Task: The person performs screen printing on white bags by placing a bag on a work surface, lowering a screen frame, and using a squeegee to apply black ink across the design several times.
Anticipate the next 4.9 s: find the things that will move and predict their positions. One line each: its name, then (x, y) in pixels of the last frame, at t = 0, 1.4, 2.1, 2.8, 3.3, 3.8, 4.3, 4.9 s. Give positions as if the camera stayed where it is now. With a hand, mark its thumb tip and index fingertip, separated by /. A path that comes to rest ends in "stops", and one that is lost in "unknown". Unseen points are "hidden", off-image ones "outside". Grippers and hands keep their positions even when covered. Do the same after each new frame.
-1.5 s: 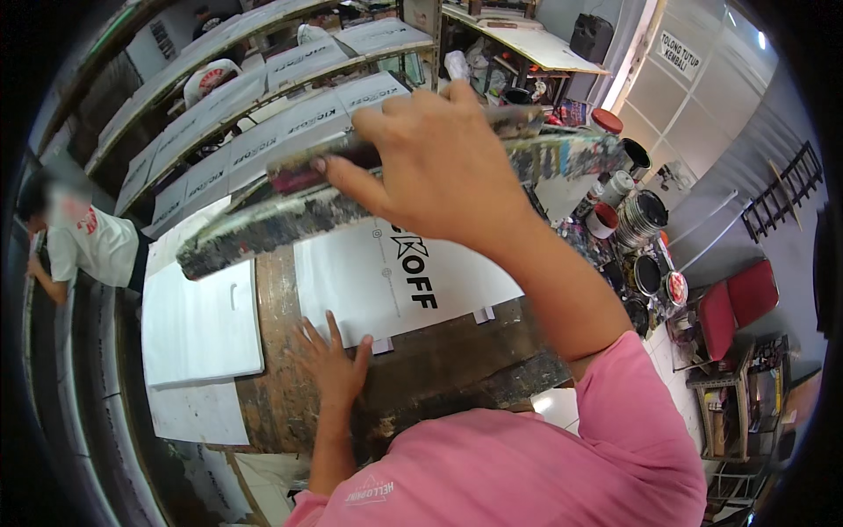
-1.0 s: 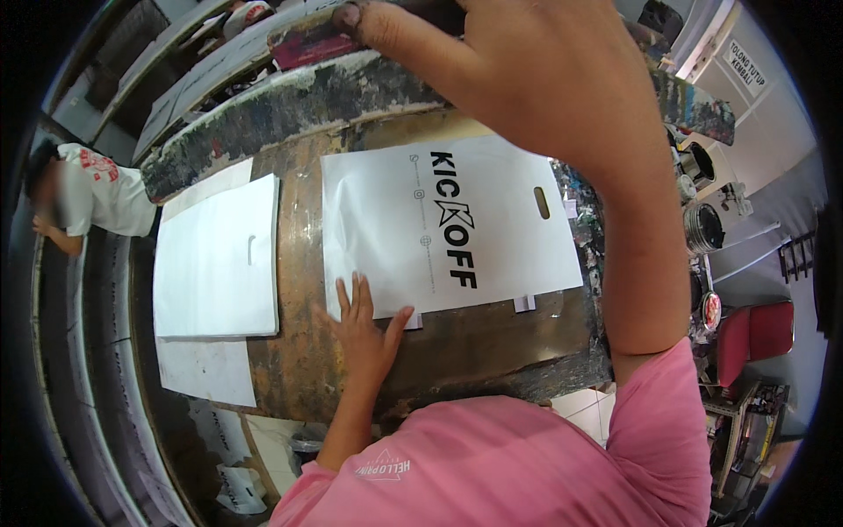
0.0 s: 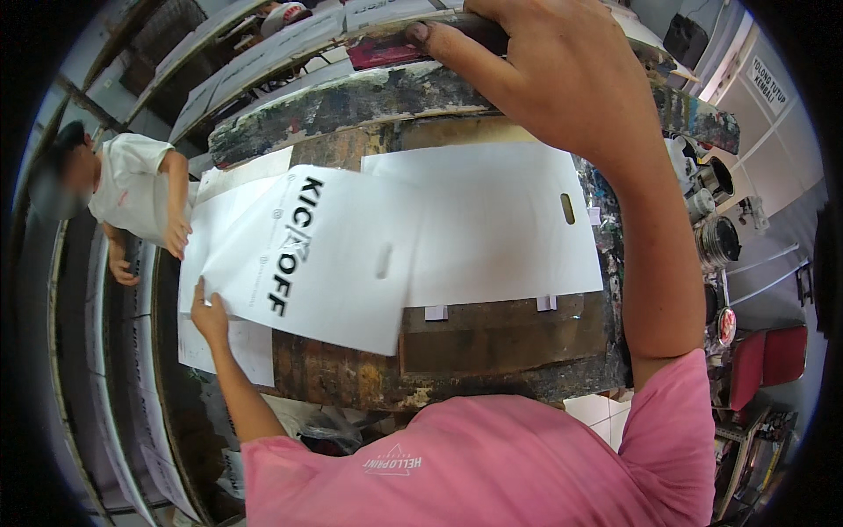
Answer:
paint-stained screen printing frame: (454, 92) (469, 221) (478, 228) (485, 227) (448, 172) (436, 95) (450, 100) (476, 134)
wooden squeegee: (454, 37) (468, 127) (489, 275) (496, 302) (457, 114) (389, 59) (416, 50) (491, 84)
white plastic bag: (303, 257) (147, 290) hidden hidden hidden hidden hidden hidden
white plastic bag: (487, 224) (487, 224) (487, 224) (487, 224) (487, 224) (467, 225) (411, 232) (268, 270)
left hand: (214, 294)/(199, 275) (413, 362)/(367, 312) (408, 358)/(371, 320) (396, 334)/(346, 294) (433, 314)/(383, 276) (438, 276)/(397, 244) (298, 285)/(282, 268) (239, 284)/(204, 282)
right hand: (424, 28)/(502, 60) (456, 133)/(445, 119) (473, 296)/(470, 265) (469, 324)/(476, 293) (441, 121)/(483, 104) (417, 27)/(488, 63) (427, 34)/(487, 53) (431, 86)/(471, 41)

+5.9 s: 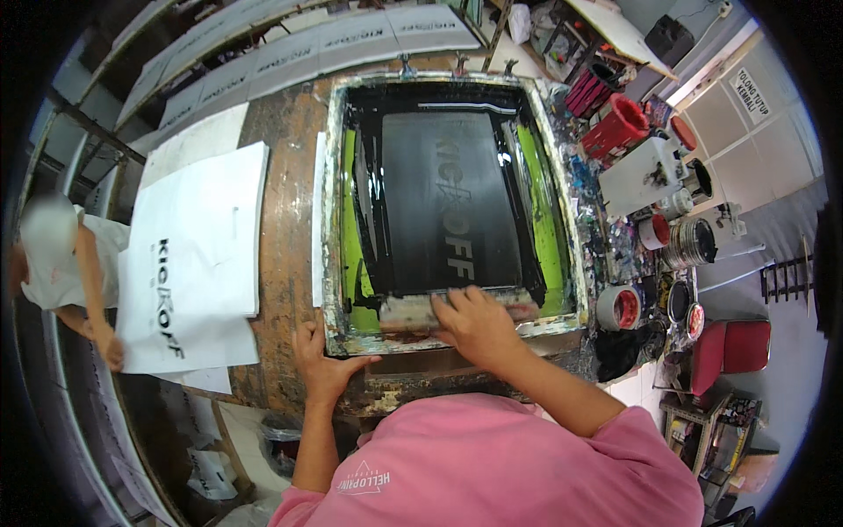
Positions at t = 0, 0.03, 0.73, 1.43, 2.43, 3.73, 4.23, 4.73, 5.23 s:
paint-stained screen printing frame: (450, 211) (450, 211) (443, 211) (474, 206) (480, 123) (421, 103) (402, 96) (416, 96) (504, 106)
wooden squeegee: (458, 311) (457, 301) (439, 151) (498, 280) (529, 56) (491, 33) (467, 30) (471, 25) (471, 20)
left hand: (374, 359)/(329, 322) (374, 360)/(330, 324) (375, 358)/(332, 323) (335, 321)/(267, 276) (411, 308)/(358, 271) (405, 344)/(384, 315) (449, 357)/(437, 329) (270, 228)/(251, 220) (259, 219)/(237, 213)
right hand: (438, 332)/(435, 297) (437, 324)/(433, 288) (411, 167)/(428, 154) (457, 296)/(477, 254) (463, 44)/(519, 31) (482, 42)/(518, 17) (490, 34)/(540, 33) (491, 28)/(535, 26) outside/(540, 50)

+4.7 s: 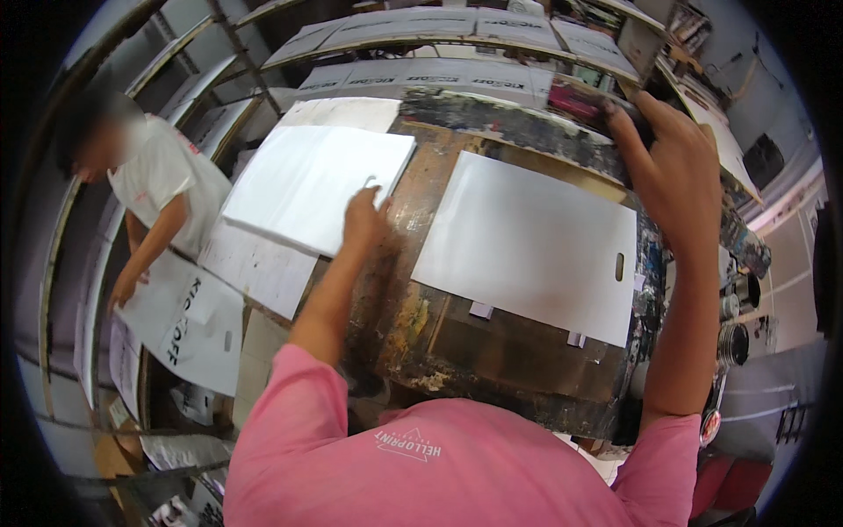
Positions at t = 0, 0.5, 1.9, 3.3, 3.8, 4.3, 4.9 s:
paint-stained screen printing frame: (566, 138) (613, 156) (537, 251) (564, 224) (577, 154) (591, 152) (584, 166)
wooden squeegee: (606, 108) (608, 106) (554, 167) (573, 211) (553, 108) (567, 98) (601, 126)
white plastic bag: (529, 244) (529, 244) (529, 244) (529, 244) (529, 244) (516, 251) (338, 221)
left hand: (394, 204)/(380, 191) (382, 196)/(364, 183) (435, 352)/(414, 290) (468, 286)/(427, 227) (486, 329)/(450, 275) (415, 235)/(405, 220) (266, 241)/(248, 228)
right hand: (616, 113)/(640, 118) (613, 98)/(638, 132) (534, 166)/(543, 157) (562, 223)/(586, 197) (600, 121)/(629, 148) (603, 118)/(632, 148) (603, 122)/(627, 139)

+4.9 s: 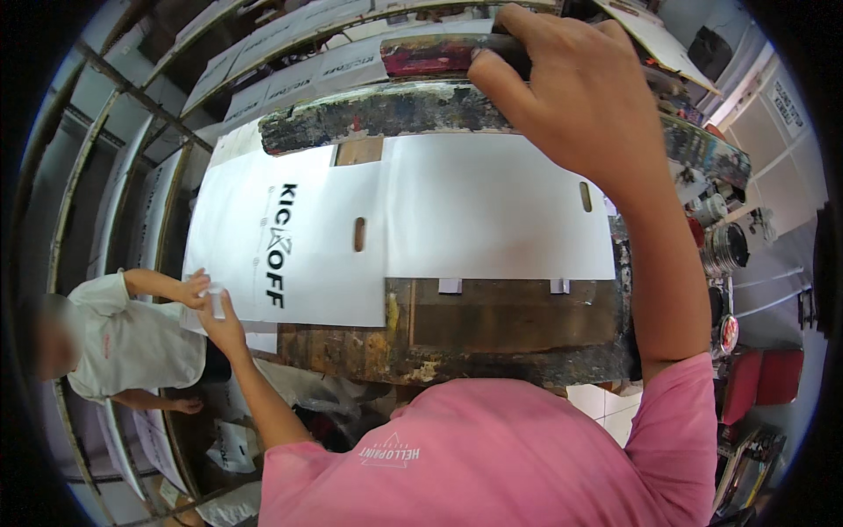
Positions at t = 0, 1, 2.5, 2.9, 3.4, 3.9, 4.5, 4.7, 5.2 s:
paint-stained screen printing frame: (487, 112) (498, 210) (505, 159) (483, 88) (494, 59) (500, 91) (499, 175) (501, 196) (497, 206)
wooden squeegee: (494, 59) (497, 230) (522, 120) (471, 36) (453, 11) (491, 38) (521, 187) (520, 280) (498, 243)
white plastic bag: (287, 244) (222, 394) hidden hidden hidden hidden hidden hidden hidden
white plastic bag: (498, 208) (498, 208) (498, 208) (498, 208) (503, 168) (378, 229) (243, 319) stops
left hand: (228, 289)/(209, 281) (417, 340)/(382, 295) (412, 255)/(336, 202) (453, 307)/(401, 264) (411, 226)/(403, 206) (246, 272)/(240, 260) (373, 283)/(324, 203) (422, 316)/(387, 270) (419, 339)/(385, 300)
right hand: (491, 54)/(534, 64) (479, 250)/(476, 217) (490, 126)/(518, 109) (481, 23)/(534, 48) outside/(539, 48) (476, 22)/(516, 42) (491, 201)/(512, 115) (498, 296)/(501, 255) (481, 263)/(479, 230)

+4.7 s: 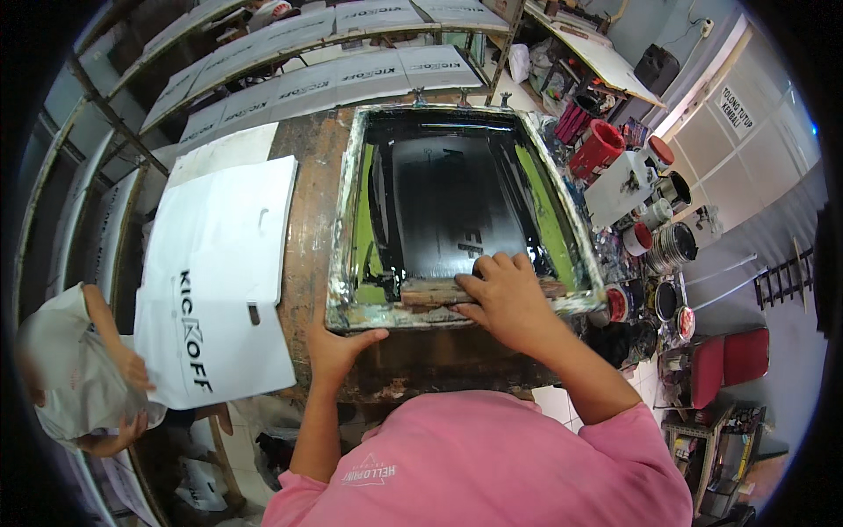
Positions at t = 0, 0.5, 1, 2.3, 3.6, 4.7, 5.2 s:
paint-stained screen printing frame: (458, 213) (451, 225) (448, 226) (463, 131) (456, 117) (447, 225) (450, 222)
wooden squeegee: (481, 290) (455, 259) (438, 131) (471, 81) (463, 67) (443, 207) (439, 135)
white plastic bag: (347, 199) (347, 199) (347, 199) (347, 199) (269, 294) (185, 346) (185, 346)
left hand: (388, 332)/(350, 290) (384, 357)/(347, 321) (388, 362)/(334, 311) (415, 315)/(359, 279) (202, 323)/(171, 329) (387, 359)/(345, 316) (391, 359)/(337, 313)
right hand: (461, 307)/(461, 268) (439, 279)/(436, 248) (413, 139)/(427, 132) (462, 83)/(492, 80) (468, 73)/(487, 57) (428, 223)/(429, 200) (417, 140)/(430, 131)

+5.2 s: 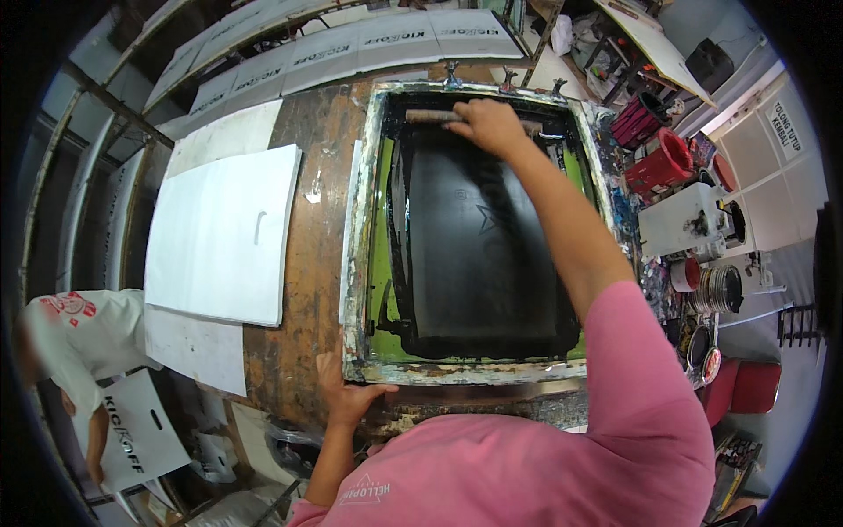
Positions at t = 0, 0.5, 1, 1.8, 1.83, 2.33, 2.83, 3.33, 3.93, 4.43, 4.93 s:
paint-stained screen printing frame: (481, 235) (490, 241) (521, 268) (562, 128) (567, 131) (563, 165) (538, 135) (512, 209) (480, 249) (480, 231) (479, 236)
wooden squeegee: (474, 121) (493, 345) (560, 204) (494, 10) (498, 6) (590, 66) (553, 33) (542, 131) (504, 343) (484, 351) (474, 168)
white plastic bag: (350, 231) (350, 231) (350, 231) (350, 231) (350, 231) (491, 236) (356, 238) (119, 456) stops
left hand: (401, 388)/(344, 333) (393, 367)/(340, 324) (411, 326)/(346, 275) (435, 342)/(376, 295) (434, 342)/(376, 295) (417, 275)/(383, 242) (245, 307)/(228, 289) (319, 304)/(278, 241) (402, 370)/(348, 322) (404, 374)/(352, 337) (406, 390)/(350, 347)
right hand: (446, 126)/(463, 115) (462, 354)/(482, 331) (521, 208)/(571, 180) outside/(632, 111) outside/(633, 115) (563, 52)/(593, 61) outside/(600, 63) (545, 155)/(583, 124) (476, 359)/(494, 311) (466, 370)/(465, 340) (454, 184)/(462, 165)

